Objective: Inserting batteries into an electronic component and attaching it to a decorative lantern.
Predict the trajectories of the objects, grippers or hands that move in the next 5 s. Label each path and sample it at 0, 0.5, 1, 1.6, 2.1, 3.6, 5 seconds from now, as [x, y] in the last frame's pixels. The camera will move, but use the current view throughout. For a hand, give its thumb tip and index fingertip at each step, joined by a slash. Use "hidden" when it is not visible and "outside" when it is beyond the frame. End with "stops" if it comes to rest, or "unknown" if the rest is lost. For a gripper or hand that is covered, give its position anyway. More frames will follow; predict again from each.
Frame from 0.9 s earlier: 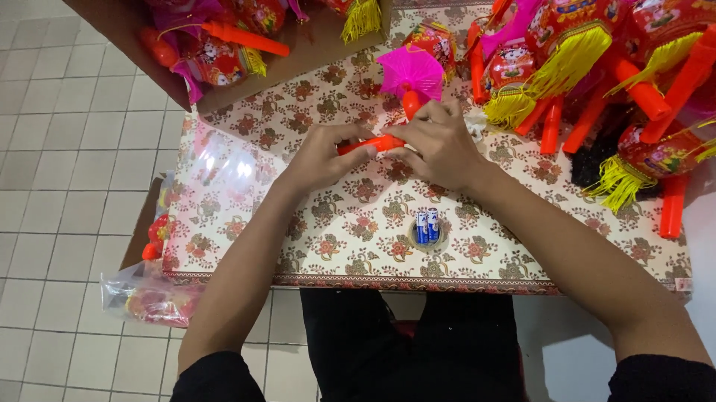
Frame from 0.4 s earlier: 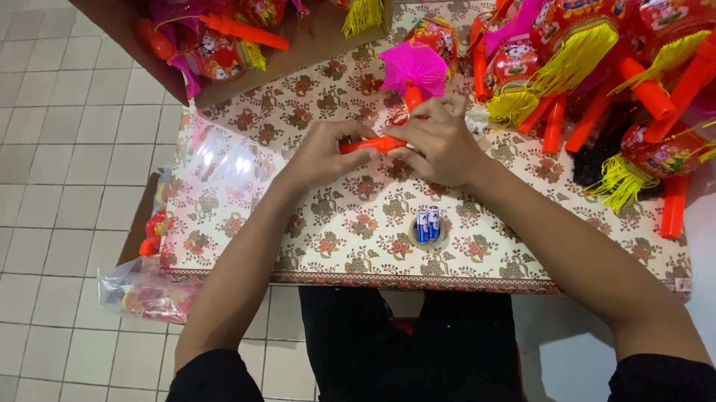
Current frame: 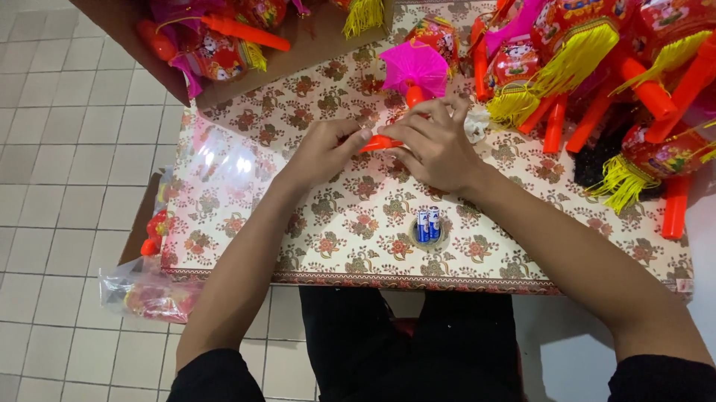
red lantern with pink top and orange handle: [416, 76] [417, 76] [417, 76] [417, 77] [416, 77] [417, 75] [380, 95]
left hand: [370, 133]/[363, 153] [372, 134]/[378, 126] [364, 122]/[361, 146] [369, 135]/[365, 151] [369, 132]/[374, 135] [374, 155]/[372, 135] [353, 116]/[338, 91]
right hand: [382, 149]/[385, 131] [386, 145]/[388, 128] [386, 144]/[386, 129] [385, 143]/[388, 130] [386, 144]/[386, 132] [385, 147]/[387, 132] [412, 107]/[421, 59]

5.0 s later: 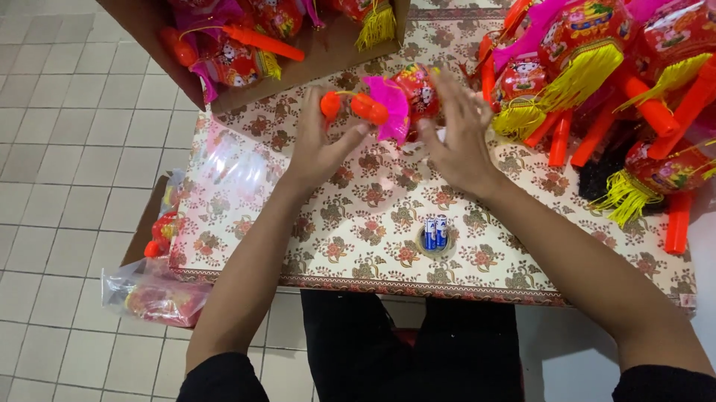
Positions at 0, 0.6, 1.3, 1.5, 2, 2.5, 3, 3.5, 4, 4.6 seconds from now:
red lantern with pink top and orange handle: [392, 105] [367, 112] [360, 99] [377, 118] [388, 143] [389, 145] [412, 164] [396, 146] [402, 142] [408, 150]
small white cloth: [486, 134] [486, 134] [418, 143] [442, 148] [422, 158] hidden hidden hidden hidden [430, 115]
left hand: [365, 124]/[351, 100] [367, 133]/[334, 96] [370, 136]/[325, 91] [390, 162]/[348, 95] [396, 187]/[381, 126] [401, 186]/[383, 127] [414, 201]/[406, 150] [413, 181]/[389, 128] [414, 189]/[387, 121] [413, 192]/[399, 126]
right hand: [421, 118]/[431, 72] [404, 144]/[402, 102] [426, 143]/[428, 139] [451, 106]/[456, 134] [398, 164]/[397, 116] [407, 149]/[391, 115] [426, 125]/[405, 133] [423, 131]/[407, 108] [480, 107]/[456, 106] [439, 112]/[448, 145]

